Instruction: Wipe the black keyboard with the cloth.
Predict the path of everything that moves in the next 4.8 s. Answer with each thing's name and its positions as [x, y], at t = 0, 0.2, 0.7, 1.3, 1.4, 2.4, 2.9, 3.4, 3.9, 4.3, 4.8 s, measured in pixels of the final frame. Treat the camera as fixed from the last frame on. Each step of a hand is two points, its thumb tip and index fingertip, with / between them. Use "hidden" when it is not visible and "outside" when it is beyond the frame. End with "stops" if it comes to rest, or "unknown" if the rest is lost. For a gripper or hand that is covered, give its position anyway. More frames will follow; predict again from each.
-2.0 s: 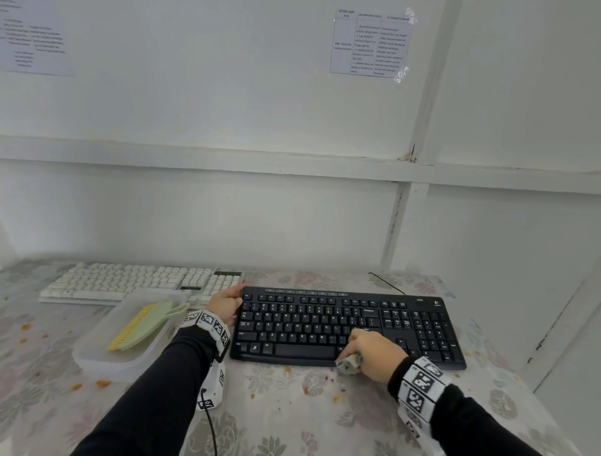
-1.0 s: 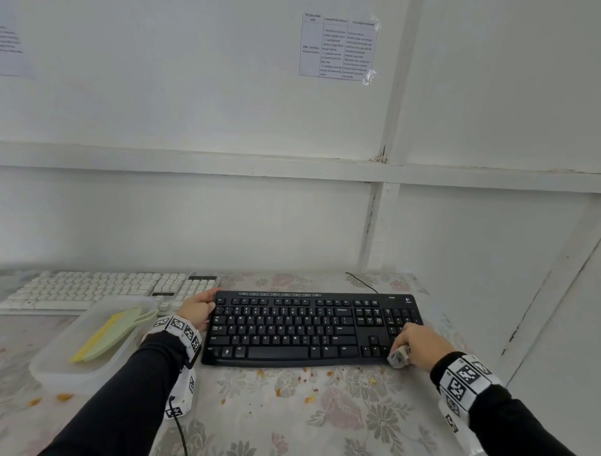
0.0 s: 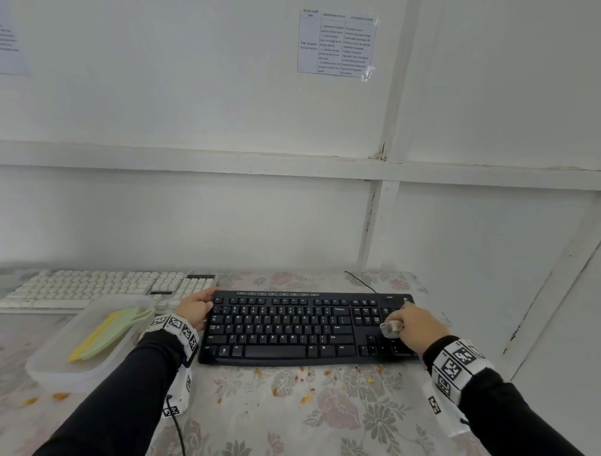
grey cloth: [392, 328] [396, 333] [391, 331] [376, 323] [372, 320] [319, 343] [298, 324] [292, 333] [281, 311] [279, 316] [259, 336]
left hand: [208, 310]/[220, 292] [208, 311]/[220, 293] [207, 311]/[219, 294] [205, 320]/[214, 302] [205, 320]/[215, 304] [285, 313]/[299, 307] [256, 290]/[257, 298] [281, 290]/[278, 277] [247, 270]/[239, 265] [233, 265]/[224, 279] [273, 288]/[268, 285]
right hand: [391, 324]/[385, 330] [399, 327]/[392, 330] [398, 328]/[387, 337] [386, 332]/[382, 332] [374, 328]/[376, 329] [340, 307]/[331, 304] [353, 291]/[347, 285] [304, 305]/[294, 308] [332, 254]/[326, 258] [316, 273]/[316, 278] [252, 304]/[271, 280]

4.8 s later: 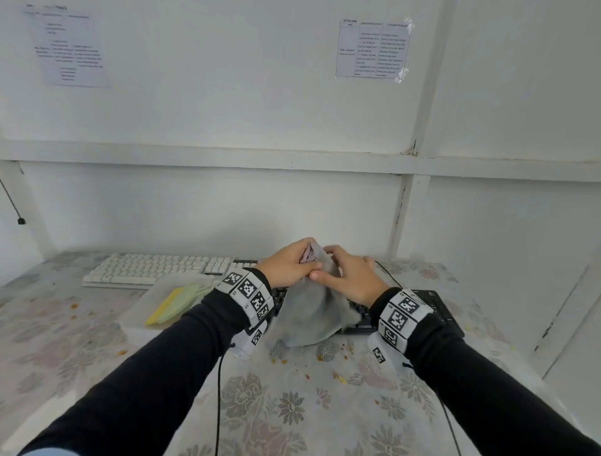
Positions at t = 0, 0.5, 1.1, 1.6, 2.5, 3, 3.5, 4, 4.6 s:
grey cloth: [312, 303] [310, 298] [327, 279] [333, 277] [327, 274] [329, 286] [333, 282] [329, 294] [327, 288]
left hand: [322, 263]/[318, 261] [322, 256]/[309, 255] [275, 241]/[275, 244] [280, 256]/[273, 256] [273, 239]/[287, 251] [282, 269]/[286, 257] [284, 252]/[285, 252] [295, 264]/[282, 260] [280, 246]/[281, 253]
right hand: [308, 274]/[319, 258] [347, 262]/[337, 268] [364, 251]/[355, 252] [383, 246]/[372, 249] [391, 245]/[385, 240] [372, 270]/[368, 252] [383, 252]/[382, 261] [382, 262]/[384, 272] [377, 279]/[379, 277]

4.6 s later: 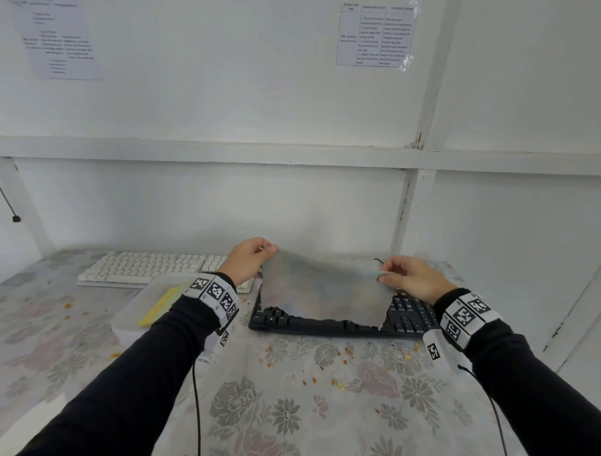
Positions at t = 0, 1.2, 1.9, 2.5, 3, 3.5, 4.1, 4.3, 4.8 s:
grey cloth: [325, 290] [325, 297] [340, 295] [346, 282] [333, 290] [321, 292] [309, 286] [299, 312] [296, 283]
left hand: [276, 246]/[277, 253] [336, 275]/[336, 262] [329, 278]/[318, 267] [296, 266]/[301, 272] [254, 287]/[248, 291] [255, 289]/[255, 292] [258, 284]/[260, 285] stops
right hand: [378, 280]/[380, 279] [331, 268]/[338, 273] [348, 260]/[365, 252] [344, 277]/[347, 255] [341, 286]/[333, 279] [319, 296]/[324, 292] [306, 291]/[304, 282] [308, 308]/[298, 301] [306, 286]/[296, 273]

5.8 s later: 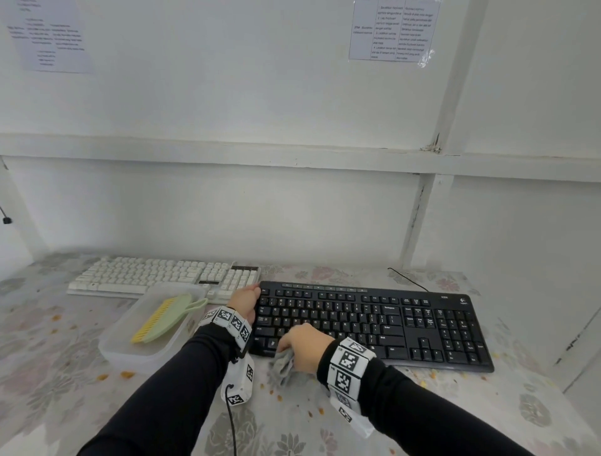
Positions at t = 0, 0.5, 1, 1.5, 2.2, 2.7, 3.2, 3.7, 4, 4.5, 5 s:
grey cloth: [282, 366] [329, 344] [304, 342] [358, 358] [358, 360] [451, 369] [449, 373] [437, 358] [447, 359] [422, 365] [386, 365]
right hand: [290, 354]/[278, 345] [338, 333]/[324, 329] [318, 338]/[297, 329] [363, 354]/[349, 352] [365, 356]/[354, 354] [455, 363]/[442, 360] [445, 365]/[434, 365] [448, 348]/[435, 351] [460, 349]/[442, 353] [424, 360]/[411, 362] [396, 357]/[378, 359]

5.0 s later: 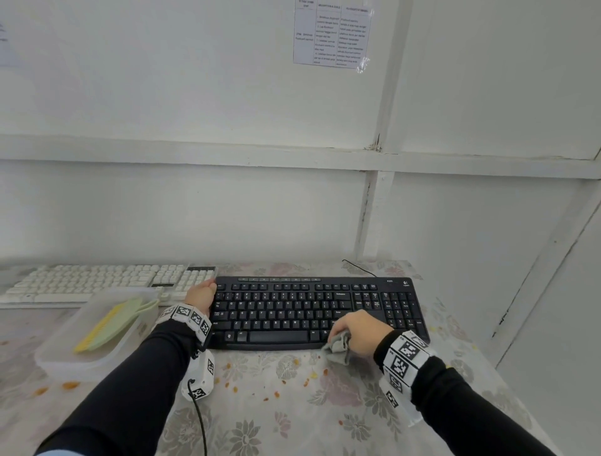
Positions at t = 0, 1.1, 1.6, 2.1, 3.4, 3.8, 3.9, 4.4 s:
grey cloth: [337, 347] [273, 340] [298, 322] [298, 339] [164, 309] [143, 312] [137, 313] [86, 309]
left hand: [213, 288]/[216, 281] [214, 297]/[220, 287] [213, 303]/[212, 298] [211, 291]/[212, 290] [130, 282]/[140, 284] [62, 311]/[73, 308] [62, 320]/[70, 322] [69, 325]/[80, 330]
right hand: [346, 339]/[330, 343] [265, 336]/[260, 328] [295, 313]/[293, 320] [297, 336]/[287, 333] [155, 289]/[171, 281] [141, 287]/[154, 281] [133, 290]/[145, 284] [92, 282]/[112, 277]

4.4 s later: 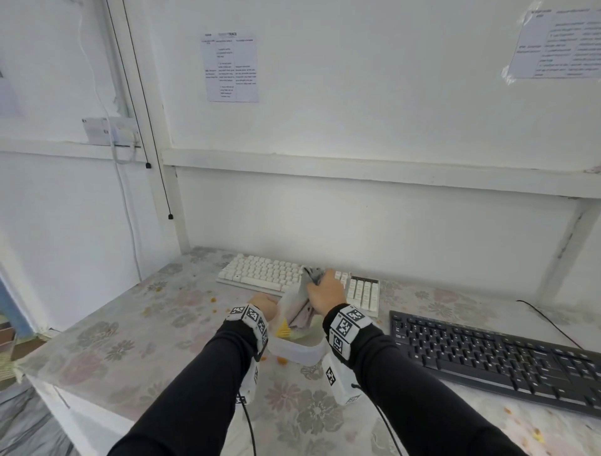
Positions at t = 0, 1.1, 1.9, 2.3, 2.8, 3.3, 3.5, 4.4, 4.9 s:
black keyboard: [512, 362] [512, 362] [512, 362] [512, 362] [512, 362] [512, 362] [503, 363] [487, 351] [479, 327]
grey cloth: [300, 299] [351, 296] [307, 313] [310, 321] [317, 321] stops
green and yellow brush with dustpan: [286, 328] [321, 315] [288, 296] [289, 300] stops
left hand: [278, 308]/[283, 314] [319, 330]/[323, 307] [277, 294]/[271, 297] [273, 302]/[273, 304] [279, 301]/[258, 290] [394, 309]/[383, 302] [405, 327]/[393, 324] [397, 312]/[392, 313] [394, 292]/[389, 290]
right hand: [310, 277]/[319, 275] [364, 271]/[368, 274] [319, 292]/[325, 293] [328, 310]/[329, 296] [349, 304]/[343, 304] [530, 310]/[518, 305] outside outside outside

